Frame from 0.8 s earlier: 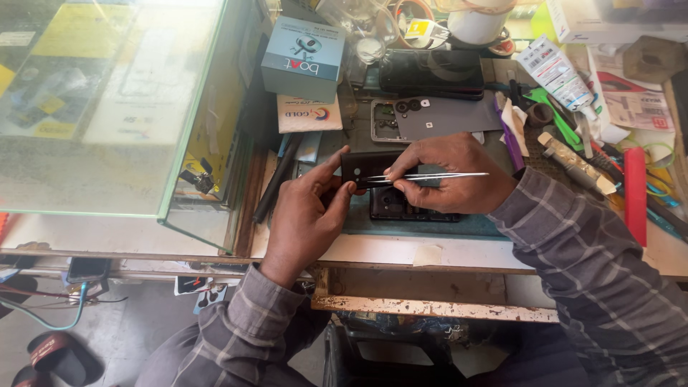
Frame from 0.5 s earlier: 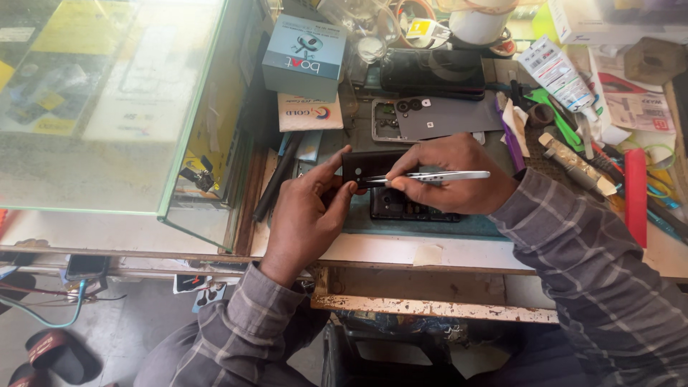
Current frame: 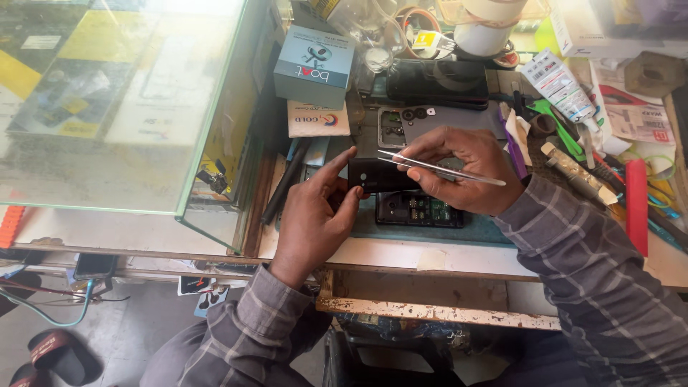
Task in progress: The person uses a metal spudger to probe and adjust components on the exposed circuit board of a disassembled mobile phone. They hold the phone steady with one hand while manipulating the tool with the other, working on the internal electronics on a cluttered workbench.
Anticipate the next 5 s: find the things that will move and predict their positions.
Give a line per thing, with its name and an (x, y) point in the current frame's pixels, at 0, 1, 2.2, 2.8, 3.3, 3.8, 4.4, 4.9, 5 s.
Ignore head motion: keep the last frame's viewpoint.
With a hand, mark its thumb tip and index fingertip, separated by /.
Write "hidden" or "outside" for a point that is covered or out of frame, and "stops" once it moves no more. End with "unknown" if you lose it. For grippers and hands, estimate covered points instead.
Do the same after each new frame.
metal tweezers: (441, 169) (432, 181) (428, 180) (435, 144) (431, 146) stops
black phone back cover: (389, 175) (387, 172) (382, 171) (392, 154) stops
left hand: (356, 192)/(352, 146) (354, 190)/(352, 145) (351, 188)/(348, 142) (335, 189)/(339, 150) (288, 255)/(301, 238) (281, 253)/(280, 257) (312, 234)/(307, 225) (312, 217)/(309, 212) (309, 224)/(313, 217)
right hand: (412, 175)/(410, 158) (407, 188)/(402, 174) (402, 187)/(399, 173) (408, 157)/(406, 145) stops

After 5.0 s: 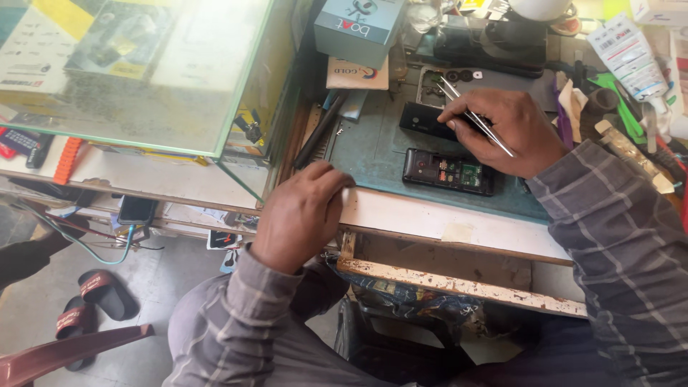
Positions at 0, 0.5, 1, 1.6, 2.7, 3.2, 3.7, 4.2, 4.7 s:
metal tweezers: (476, 118) (474, 118) (475, 116) (476, 115) (490, 115) (502, 100) (486, 129) (502, 112) (503, 114)
black phone back cover: (436, 121) (434, 121) (432, 120) (435, 120) (452, 132) (444, 134) (436, 138) (439, 137) (440, 133)
left hand: (342, 190)/(346, 184) (314, 211)/(318, 217) (304, 205)/(311, 204) (369, 204)/(373, 172) (396, 193)/(385, 193) (418, 134)/(408, 130) (413, 136)/(406, 131) (409, 136)/(400, 106) (426, 146)/(415, 149)
right hand: (453, 126)/(449, 115) (451, 124)/(446, 116) (451, 124)/(448, 115) (454, 122)/(449, 114) (461, 140)/(462, 120) (473, 113)/(467, 98) (453, 145)/(449, 139) (464, 131)/(462, 125) (486, 122)/(479, 122)

